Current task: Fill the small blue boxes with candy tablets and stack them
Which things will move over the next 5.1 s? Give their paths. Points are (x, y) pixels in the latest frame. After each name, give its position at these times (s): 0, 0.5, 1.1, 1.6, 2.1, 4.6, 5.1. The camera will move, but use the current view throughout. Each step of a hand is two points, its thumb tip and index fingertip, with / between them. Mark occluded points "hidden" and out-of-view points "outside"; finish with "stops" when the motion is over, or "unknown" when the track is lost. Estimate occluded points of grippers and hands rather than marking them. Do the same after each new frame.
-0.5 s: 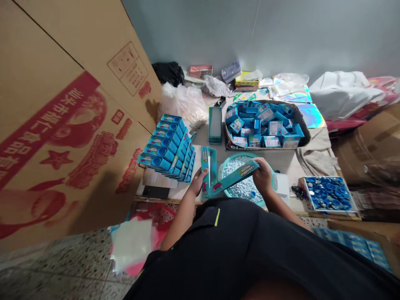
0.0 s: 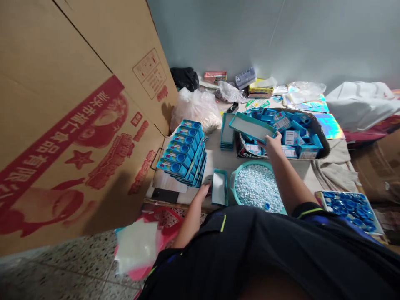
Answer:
long teal cardboard tray: (219, 187) (219, 180) (212, 168) (214, 171) (211, 174) stops
left hand: (214, 180)/(214, 181) (216, 180)/(213, 176) (219, 180)/(215, 173) (223, 189)/(221, 178) unknown
right hand: (265, 136)/(274, 130) (290, 164)/(301, 157) (283, 201)/(282, 195) (270, 203)/(267, 201) (340, 201)/(344, 194) (263, 201)/(265, 187) (264, 198)/(267, 187)

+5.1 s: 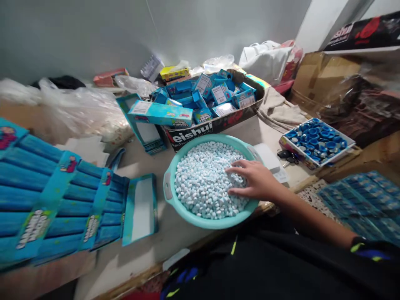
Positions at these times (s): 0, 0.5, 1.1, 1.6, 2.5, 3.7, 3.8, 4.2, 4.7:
small blue candy box: (224, 110) (222, 112) (221, 95) (190, 151) (215, 127) (224, 157) stops
handful of candy tablets: hidden hidden hidden hidden (220, 171) (229, 133) (231, 136) (232, 137) (230, 144)
right hand: (228, 194)/(225, 174) (225, 119)/(227, 117) (216, 108)/(223, 95) (211, 173)/(212, 161) (218, 178)/(214, 171) (225, 118)/(230, 122) (227, 116)/(230, 122) (225, 119)/(229, 126) (229, 115)/(228, 128)

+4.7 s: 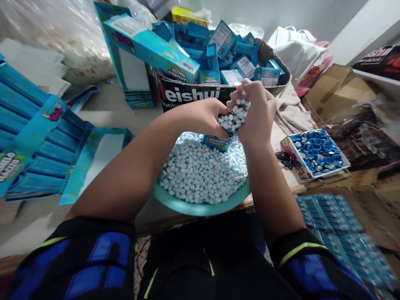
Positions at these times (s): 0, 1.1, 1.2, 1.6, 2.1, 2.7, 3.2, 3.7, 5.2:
left hand: (227, 140)/(228, 131) (219, 136)/(225, 124) (219, 137)/(225, 125) (217, 137)/(224, 126) (218, 136)/(222, 128) (231, 136)/(229, 124) (232, 125)/(230, 117) (241, 125)/(232, 118) (236, 149)/(239, 138)
right hand: (249, 68)/(239, 92) (226, 97)/(227, 124) (226, 99)/(228, 126) (243, 92)/(230, 128) (250, 100)/(227, 120) (249, 126)/(252, 114) (184, 184)/(198, 148) (193, 172)/(198, 160) (242, 82)/(237, 88)

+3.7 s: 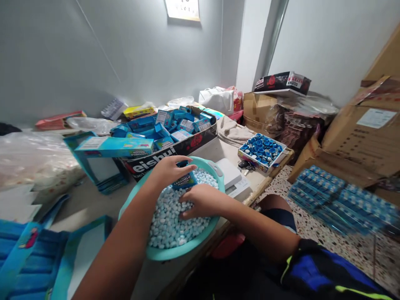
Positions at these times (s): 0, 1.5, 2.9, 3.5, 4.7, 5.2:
small blue candy box: (183, 175) (187, 185) (186, 180) stops
handful of candy tablets: hidden (186, 156) (185, 166) hidden hidden hidden
left hand: (197, 166)/(192, 163) (199, 183)/(201, 174) (179, 172)/(186, 171) (188, 174)/(183, 172) (185, 173)/(186, 170) (188, 173)/(190, 169)
right hand: (179, 219)/(181, 207) (179, 147)/(180, 149) (181, 157)/(184, 165) (179, 156)/(176, 161) (189, 163)/(184, 160) (190, 165)/(186, 163)

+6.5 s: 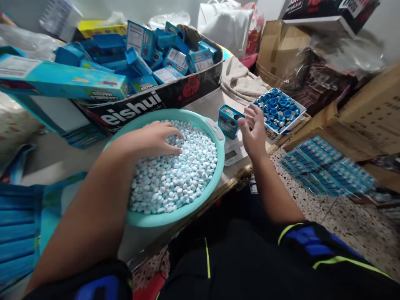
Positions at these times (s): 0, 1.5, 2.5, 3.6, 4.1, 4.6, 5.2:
small blue candy box: (230, 122) (231, 115) (178, 128) (177, 133) stops
left hand: (182, 152)/(182, 141) (186, 135)/(177, 105) (185, 133)/(180, 108) (182, 139)/(183, 122) unknown
right hand: (238, 123)/(245, 110) (225, 119)/(234, 91) (175, 180)/(189, 162) (169, 53)/(173, 83) (178, 59)/(180, 90) (182, 59)/(182, 90) (170, 69)/(177, 94)

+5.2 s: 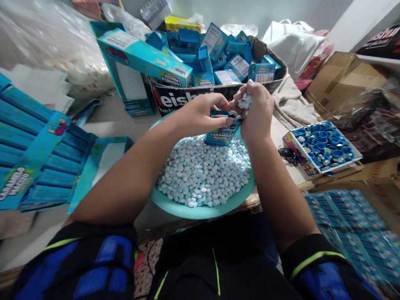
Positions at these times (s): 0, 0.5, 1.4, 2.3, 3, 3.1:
handful of candy tablets: (244, 102) (239, 111) (238, 111) (236, 110) hidden hidden
right hand: (251, 69)/(241, 94) (243, 71)/(239, 94) (238, 74)/(237, 95) (240, 70)/(233, 99) (225, 87)/(221, 109) (224, 89)/(221, 111)

